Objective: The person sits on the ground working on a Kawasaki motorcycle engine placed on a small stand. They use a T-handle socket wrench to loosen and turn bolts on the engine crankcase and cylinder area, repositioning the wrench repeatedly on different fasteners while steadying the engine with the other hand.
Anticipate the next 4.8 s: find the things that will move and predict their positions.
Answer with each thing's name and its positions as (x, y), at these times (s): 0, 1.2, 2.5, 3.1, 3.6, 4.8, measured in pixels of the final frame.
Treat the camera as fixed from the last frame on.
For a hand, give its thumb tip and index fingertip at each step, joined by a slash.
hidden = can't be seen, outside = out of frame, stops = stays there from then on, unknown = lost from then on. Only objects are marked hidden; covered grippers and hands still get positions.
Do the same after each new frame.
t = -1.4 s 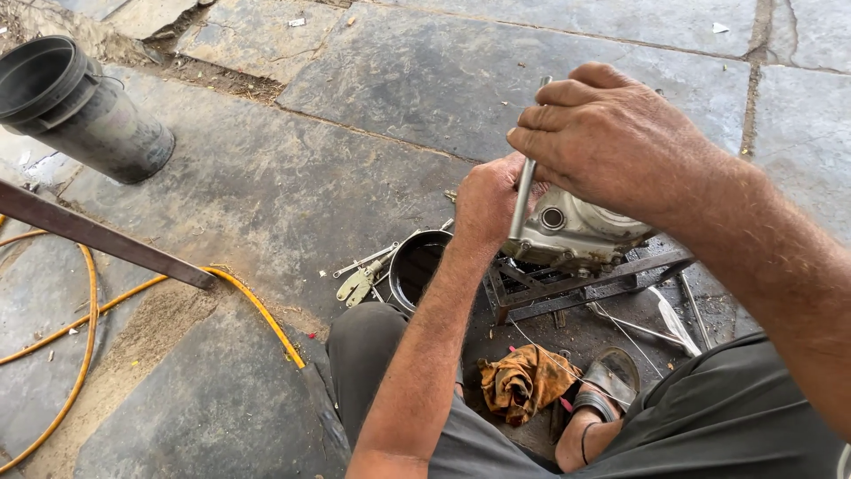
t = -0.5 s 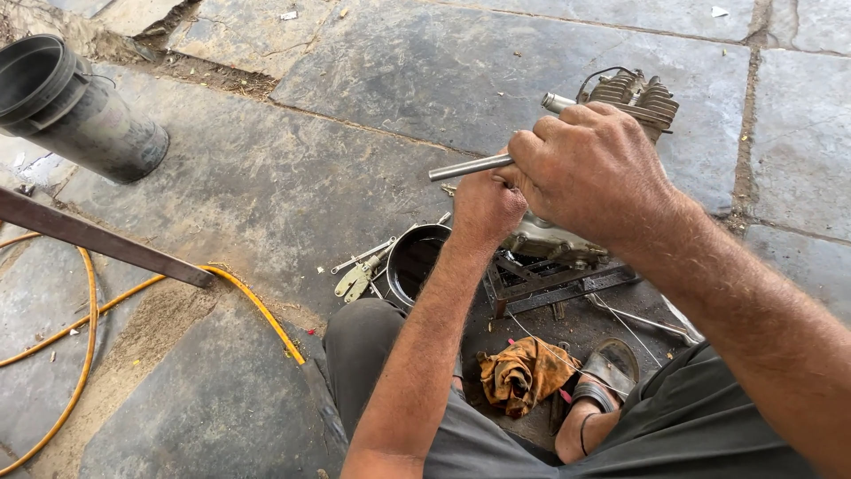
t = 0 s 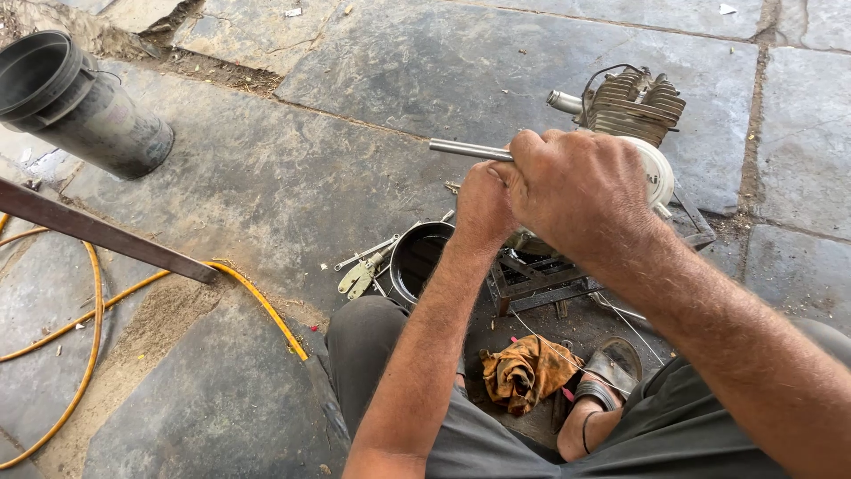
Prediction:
metal T-handle socket wrench: (509, 160) (533, 130) (523, 154) (573, 133) (548, 120) (547, 133)
left hand: (537, 176)/(523, 180) (534, 168)/(533, 158) (545, 171)/(543, 155) (561, 166)/(558, 162) (554, 150)/(545, 154) (554, 159)/(552, 151)
right hand: (497, 173)/(533, 173) (522, 99)/(547, 91) (529, 124)/(517, 120) (581, 79)/(551, 75) (567, 105)/(548, 75) (569, 113)/(531, 76)

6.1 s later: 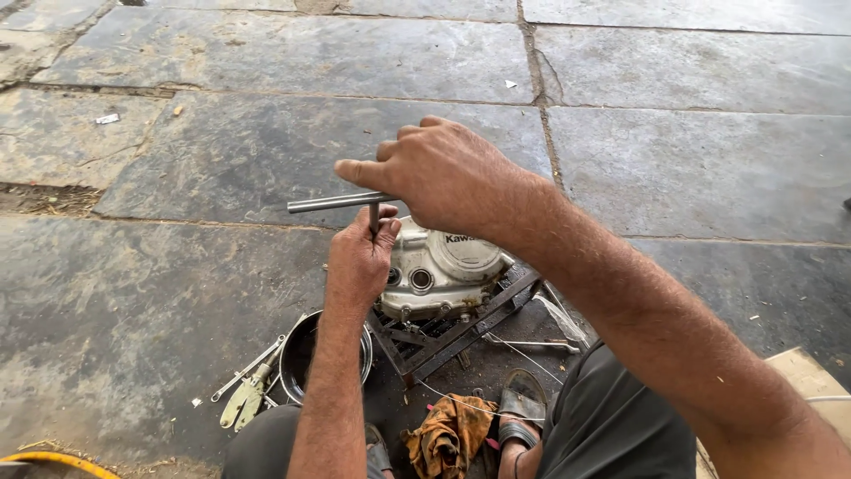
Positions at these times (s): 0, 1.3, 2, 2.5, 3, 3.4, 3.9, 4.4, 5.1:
right hand: (392, 194)/(343, 164) (376, 223)/(411, 192) (380, 207)/(379, 184) (359, 189)/(340, 128) (386, 169)/(317, 149) (386, 217)/(380, 171) (370, 191)/(316, 169) (381, 173)/(333, 165) (356, 213)/(420, 206)

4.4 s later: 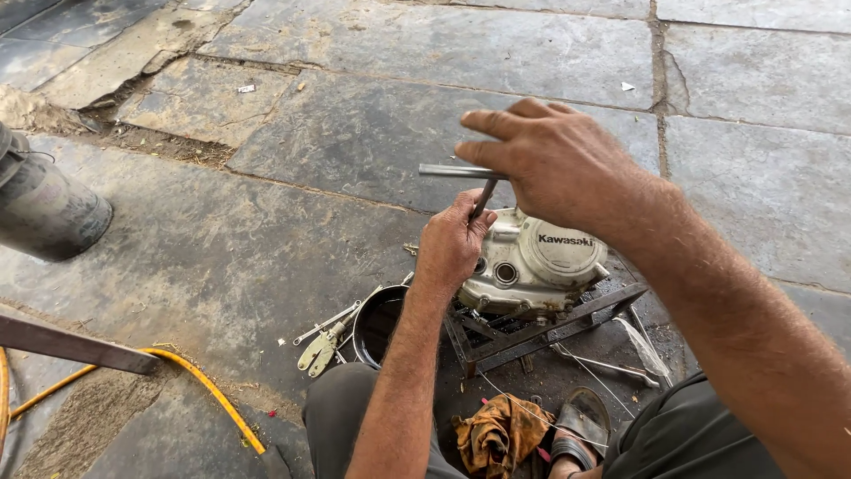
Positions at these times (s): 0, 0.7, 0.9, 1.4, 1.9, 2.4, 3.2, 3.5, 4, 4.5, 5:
metal T-handle socket wrench: (488, 190) (481, 198) (483, 192) (495, 188) (457, 185) (481, 181) (479, 188) (485, 191) (489, 192) (480, 193) (482, 186)
left hand: (495, 213)/(489, 194) (492, 217)/(485, 208) (496, 213)/(485, 201) (496, 218)/(494, 208) (475, 204)/(474, 201) (488, 213)/(487, 200) (486, 214)/(485, 202) (492, 215)/(490, 202) (498, 209)/(491, 203) (487, 214)/(482, 219) (483, 209)/(479, 207)
right hand: (504, 158)/(461, 144) (470, 194)/(531, 197) (474, 192)/(473, 161) (486, 139)/(516, 147) (492, 149)/(469, 95) (499, 179)/(484, 136) (482, 169)/(459, 121) (471, 173)/(484, 109) (489, 163)/(461, 115) (478, 195)/(492, 173) (504, 182)/(488, 163)

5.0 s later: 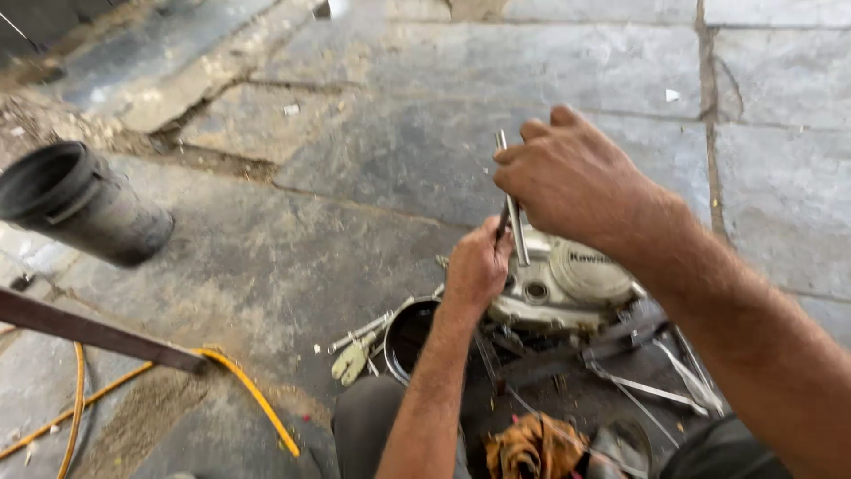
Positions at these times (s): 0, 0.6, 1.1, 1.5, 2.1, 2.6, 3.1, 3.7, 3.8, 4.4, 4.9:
metal T-handle socket wrench: (509, 209) (523, 228) (489, 225) (483, 221) (490, 212) (493, 210) (490, 215) (505, 194) (508, 184) (525, 164) (524, 170)
left hand: (511, 231)/(507, 228) (516, 239)/(512, 247) (513, 240)/(513, 243) (514, 241)/(512, 239) (515, 241)/(515, 234) (506, 244)/(502, 253) (511, 244)/(502, 250) (518, 230)/(509, 235) (525, 217)/(513, 217) (542, 191)/(534, 189) (539, 193)/(531, 193)
right hand: (531, 206)/(514, 186) (478, 235)/(507, 196) (465, 192)/(512, 204) (469, 184)/(512, 206) (473, 182)/(519, 205) (470, 239)/(473, 201) (469, 225)/(514, 214) (481, 201)/(523, 185) (485, 174)/(522, 168) (509, 158)/(525, 144) (511, 156)/(506, 101)

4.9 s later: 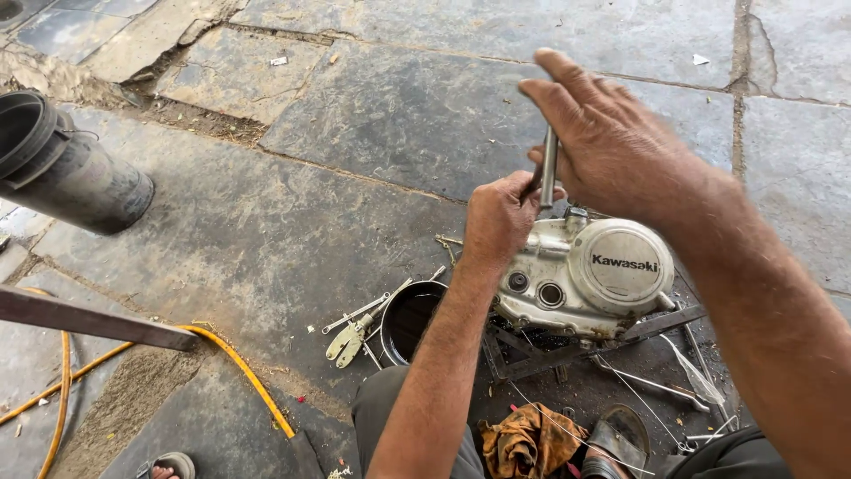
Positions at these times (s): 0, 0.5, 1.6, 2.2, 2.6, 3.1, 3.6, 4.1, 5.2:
metal T-handle socket wrench: (543, 166) (559, 155) (548, 160) (536, 168) (532, 160) (547, 154) (558, 162) (555, 155) (554, 148)
left hand: (556, 191)/(546, 189) (554, 192)/(554, 179) (556, 180)/(546, 151) (554, 177)/(544, 167) (541, 188)/(534, 161) (559, 184)/(545, 179) (564, 189)/(546, 162) (559, 180)/(547, 176) (553, 183)/(545, 169)
right hand: (530, 154)/(529, 84) (577, 122)/(562, 85) (551, 194)/(531, 127) (523, 169)/(476, 94) (520, 196)/(497, 113) (537, 178)/(539, 122) (567, 151)/(527, 125) (564, 156)/(605, 138) (565, 131)/(590, 119)

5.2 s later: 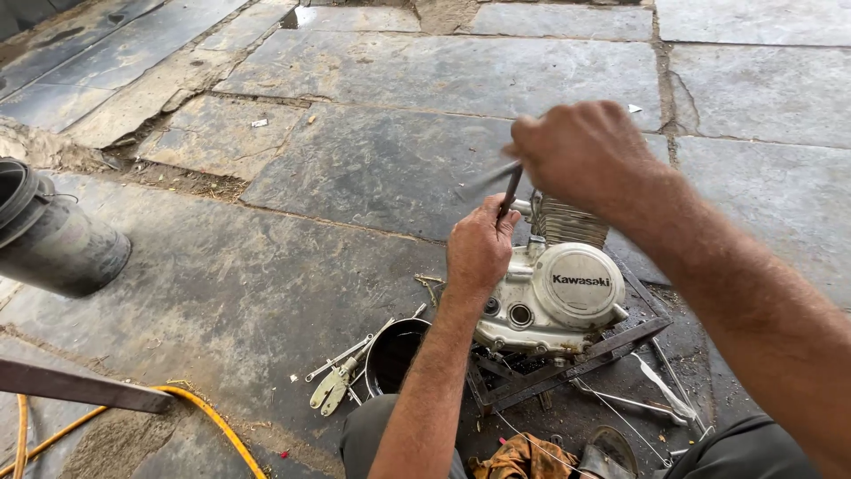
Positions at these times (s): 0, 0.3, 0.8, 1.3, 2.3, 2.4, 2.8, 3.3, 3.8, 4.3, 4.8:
metal T-handle socket wrench: (515, 180) (499, 185) (506, 184) (514, 190) (518, 190) (514, 190) (514, 194) (509, 202) (510, 201) (525, 187) (547, 190)
left hand: (518, 211)/(510, 199) (513, 208)/(509, 196) (516, 208)/(508, 193) (523, 213)/(515, 202) (528, 216)/(520, 213) (527, 216)/(518, 214) (524, 218)/(519, 210) (520, 221)/(516, 221) (522, 218)/(519, 210) (529, 220)/(522, 217) (541, 223)/(539, 221)
right hand: (522, 164)/(543, 154) (528, 180)/(496, 144) (510, 196)/(495, 166) (494, 165)/(486, 112) (497, 211)/(479, 197) (509, 210)/(485, 208) (504, 200)/(492, 210) (488, 180)/(490, 194) (489, 172)/(489, 187) (511, 172)/(495, 160) (539, 169)/(528, 158)

